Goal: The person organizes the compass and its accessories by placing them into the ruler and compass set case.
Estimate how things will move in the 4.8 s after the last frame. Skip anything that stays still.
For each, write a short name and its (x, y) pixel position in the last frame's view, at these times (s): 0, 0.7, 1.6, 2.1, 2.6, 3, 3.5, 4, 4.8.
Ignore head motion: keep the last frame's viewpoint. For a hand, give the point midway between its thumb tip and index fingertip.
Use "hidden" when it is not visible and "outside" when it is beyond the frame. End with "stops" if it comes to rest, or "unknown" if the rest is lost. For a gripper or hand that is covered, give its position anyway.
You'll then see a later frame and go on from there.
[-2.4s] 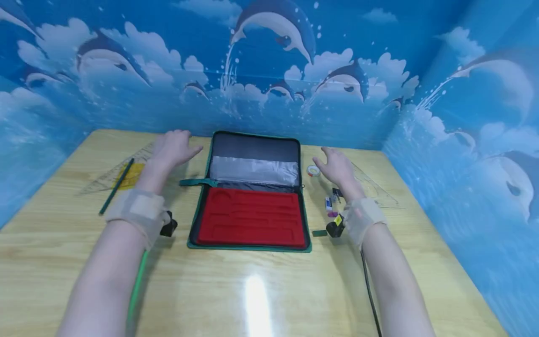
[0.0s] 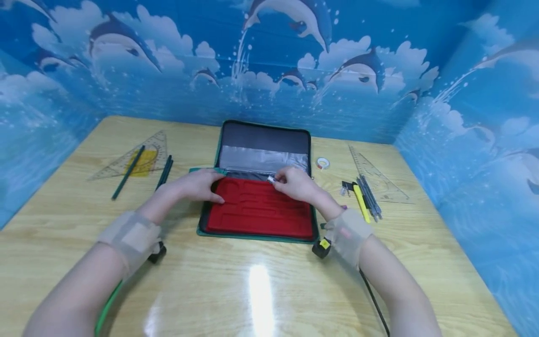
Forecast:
white and blue eraser: (271, 179) (230, 205) stops
small pink pencil sharpener: (344, 207) (344, 207) (344, 207) (344, 207) (344, 207) (344, 207) (344, 207) (344, 207) (322, 194)
left hand: (223, 187) (225, 206) (222, 206) (218, 207) (219, 208) (221, 208) (221, 207) (218, 205) (206, 201)
right hand: (274, 183) (231, 207) (231, 206) (231, 208) (230, 208) (231, 208) (263, 197) (336, 201) (322, 196)

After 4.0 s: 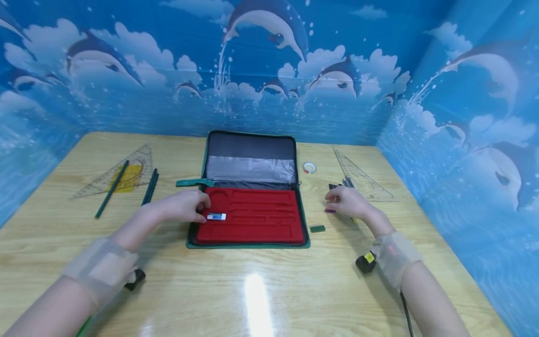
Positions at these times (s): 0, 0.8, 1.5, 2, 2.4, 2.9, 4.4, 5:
small pink pencil sharpener: (329, 211) (310, 197) (232, 192) (217, 197) stops
left hand: (207, 215) (194, 213) stops
right hand: (324, 203) (310, 199) (230, 193) (216, 198) (216, 200) (220, 192) (308, 170) (307, 166)

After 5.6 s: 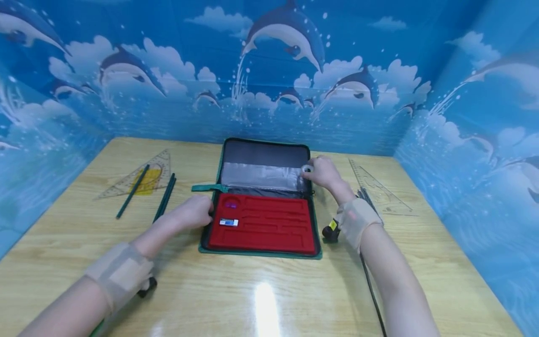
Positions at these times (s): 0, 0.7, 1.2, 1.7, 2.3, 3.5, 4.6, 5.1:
small roll of tape: (307, 169) (253, 194) (232, 202) stops
right hand: (304, 169) (248, 193) (226, 201) (224, 202) (226, 205) (227, 206) (271, 183) (318, 182)

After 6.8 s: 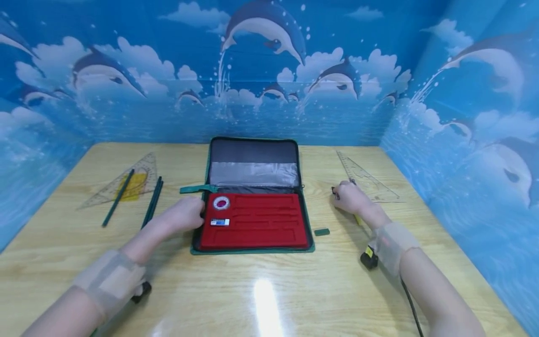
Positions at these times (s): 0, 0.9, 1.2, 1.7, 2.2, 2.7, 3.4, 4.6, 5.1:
small clear lead container: (334, 195) (262, 172) (253, 180) (239, 192) (237, 198) (238, 198) hidden (238, 200) (238, 200)
right hand: (335, 194) (258, 174) (247, 182) (234, 195) (232, 199) (232, 199) (233, 199) (281, 183) (333, 186)

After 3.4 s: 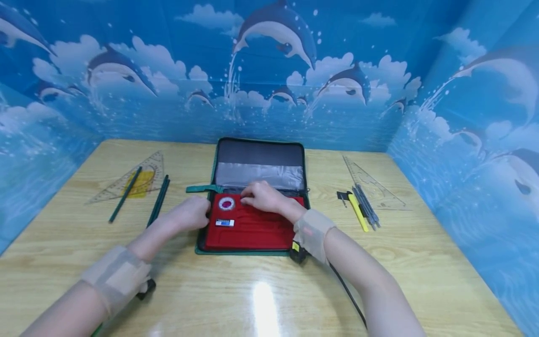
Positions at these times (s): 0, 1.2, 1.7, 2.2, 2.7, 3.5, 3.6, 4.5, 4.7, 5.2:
thin metal compass attachment: (344, 203) (344, 203) hidden hidden hidden (338, 192) (336, 190) (306, 201) (299, 209) (287, 223)
right hand: (239, 200) (287, 186) (338, 191) (342, 200) (343, 201) (340, 196) (338, 193) (306, 203) (299, 210) (287, 223)

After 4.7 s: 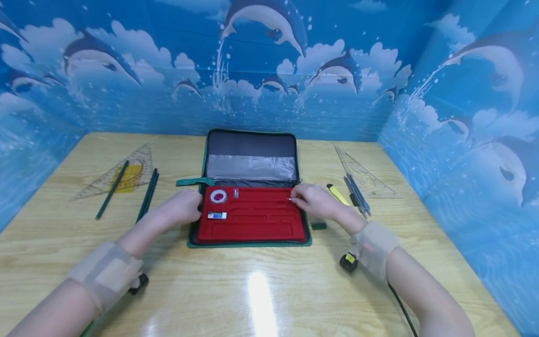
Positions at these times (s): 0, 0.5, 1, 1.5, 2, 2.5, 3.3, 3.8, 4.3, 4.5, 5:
thin metal compass attachment: (291, 199) (280, 214) (279, 216) (279, 218) (284, 218) stops
yellow utility knife: (340, 198) (340, 198) (340, 198) (340, 198) (344, 202) (346, 204) (327, 187) (281, 189) (272, 190) stops
left hand: (199, 212) (199, 212) (199, 212) (200, 212) (201, 212) (200, 212) (216, 195) (259, 185) (256, 191) stops
right hand: (291, 200) (280, 214) (279, 217) (278, 219) (300, 200) (343, 205) (327, 194) (285, 190) (270, 190) stops

